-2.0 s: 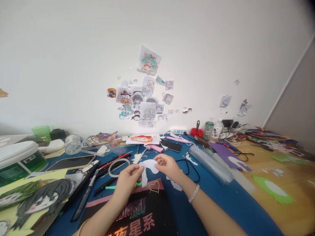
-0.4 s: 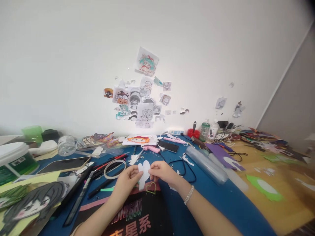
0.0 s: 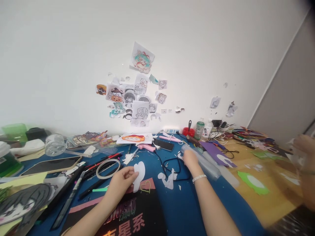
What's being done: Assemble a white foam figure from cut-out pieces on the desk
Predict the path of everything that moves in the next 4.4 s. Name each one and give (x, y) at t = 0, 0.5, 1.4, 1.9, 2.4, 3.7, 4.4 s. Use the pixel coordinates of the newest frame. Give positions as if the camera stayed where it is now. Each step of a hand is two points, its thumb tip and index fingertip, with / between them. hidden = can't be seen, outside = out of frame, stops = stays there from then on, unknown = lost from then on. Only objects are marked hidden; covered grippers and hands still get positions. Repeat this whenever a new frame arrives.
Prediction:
white oval foam torso piece: (141, 171) (138, 171) (139, 169) (138, 167) (140, 167) (138, 170) (134, 168)
white foam leg piece: (180, 155) (181, 154) (136, 172) (134, 172) (135, 172) (137, 176) (133, 181)
left hand: (141, 172)/(139, 173) (140, 169)/(134, 175) (140, 170)/(139, 168) (137, 166)/(134, 168) (139, 168)/(137, 168) (138, 167)/(138, 170) (135, 169)/(135, 168)
right hand: (185, 158)/(184, 157) (186, 157)/(183, 157) (144, 175)/(144, 176) (146, 175)/(145, 174) (147, 177)/(145, 175) (144, 179)/(142, 172) (140, 180)/(138, 180)

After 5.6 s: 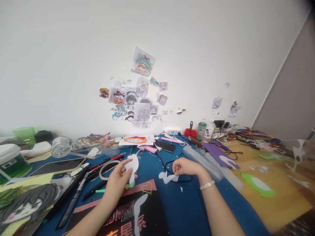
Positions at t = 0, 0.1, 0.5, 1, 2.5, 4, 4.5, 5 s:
white oval foam torso piece: (133, 164) (133, 164) (139, 166) (142, 171) (135, 167) (142, 174) (143, 178) (137, 175)
white foam leg piece: (168, 178) (168, 175) (157, 170) (142, 175) (143, 209) stops
small lobed white foam cut-outs: hidden hidden hidden hidden (174, 178) (162, 174) (150, 179) (146, 171)
left hand: (135, 167)/(133, 161) (135, 167)/(134, 164) (141, 169)/(142, 169) (143, 173)/(143, 180) (136, 171)/(138, 167) (143, 174)/(145, 175) (148, 180)/(148, 181) (142, 172)/(142, 174)
right hand: (176, 174)/(175, 174) (178, 172)/(176, 172) (165, 169)/(164, 167) (149, 175)/(145, 171) (167, 174)/(165, 174) (162, 172)/(159, 171) (151, 179)/(148, 173) (152, 170)/(151, 166)

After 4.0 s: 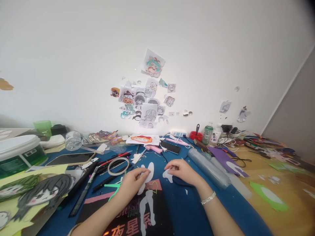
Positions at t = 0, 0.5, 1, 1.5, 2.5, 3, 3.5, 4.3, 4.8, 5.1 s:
white oval foam torso piece: (150, 172) (151, 176) (145, 172) (150, 186) (139, 207) stops
long curved white foam piece: hidden hidden (141, 186) (140, 197) hidden hidden (109, 216) (122, 218) stops
small lobed white foam cut-outs: (168, 174) (156, 177) (152, 169) (168, 161) (151, 168) (139, 161) (138, 158) (141, 160) stops
slim white foam arm piece: hidden hidden hidden hidden hidden (170, 177) (170, 177) (170, 177) (172, 184) (159, 213)
left hand: (149, 172)/(151, 174) (154, 179)/(154, 180) (149, 170)/(148, 172) (150, 177)/(151, 174) (149, 171)/(144, 179) (141, 163)/(138, 171) (139, 159)/(136, 166) (143, 162)/(140, 171) stops
right hand: (168, 172)/(165, 171) (157, 178)/(154, 172) (159, 170)/(157, 165) (169, 160)/(170, 162) (152, 174)/(152, 169) unknown

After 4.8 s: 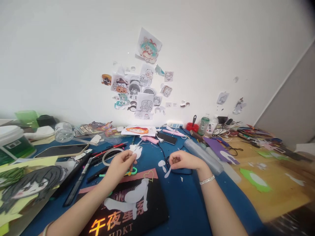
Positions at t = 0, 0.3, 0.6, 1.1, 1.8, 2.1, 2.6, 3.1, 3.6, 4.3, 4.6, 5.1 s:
slim white foam arm piece: (168, 172) (154, 199) stops
slim white foam arm piece: (164, 169) (164, 169) (164, 169) (164, 169) (166, 167) (166, 172) (152, 180) (152, 183) stops
small white foam disc: (161, 163) (161, 163) (161, 163) (161, 163) (161, 163) (161, 163) (161, 163) (161, 163) (161, 163) (159, 166) (159, 167) (147, 169)
right hand: (171, 169)/(172, 167) (158, 193)/(155, 187) (166, 169)/(166, 166) (168, 168)/(168, 170) (170, 168)/(172, 172) (171, 172)/(171, 174) (157, 180)/(158, 183) (155, 185)/(159, 189) (162, 162)/(164, 161) (162, 167)/(161, 165) (162, 167)/(162, 166) (150, 169)/(151, 168)

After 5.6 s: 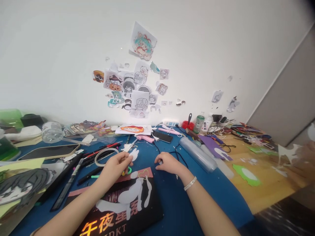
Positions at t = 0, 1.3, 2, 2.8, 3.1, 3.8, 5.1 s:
small lobed white foam cut-outs: (133, 154) (134, 155) (133, 154) (114, 139) (94, 132) (90, 130) (96, 133)
small white foam disc: (161, 163) (162, 163) (150, 168) (122, 185) stops
black power cord: (177, 160) (177, 160) (177, 160) (172, 160) (171, 158) (174, 140) (173, 157)
left hand: (134, 156)/(131, 164) (135, 157)/(131, 163) (134, 155)/(130, 161) (115, 142)/(113, 148) (96, 136)/(95, 141) (93, 135)/(90, 139) (99, 137)/(96, 140)
right hand: (156, 169)/(155, 165) (164, 165)/(161, 163) (148, 169)/(149, 168) (168, 163)/(171, 167) (167, 166)/(169, 167) (178, 140)/(178, 144) (174, 147)/(175, 147)

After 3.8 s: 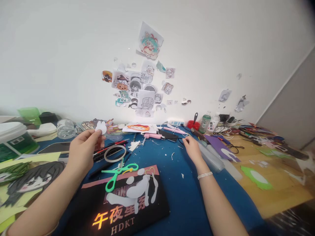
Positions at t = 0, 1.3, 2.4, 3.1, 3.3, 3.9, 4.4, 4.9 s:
black power cord: (181, 138) (179, 155) (182, 156) stops
right hand: (184, 139)/(183, 142) (180, 145)/(180, 146) (184, 133)/(182, 134) (177, 140)/(175, 136) (168, 150)/(168, 150) (165, 151)/(164, 150) (160, 143)/(157, 142) (150, 140)/(149, 141)

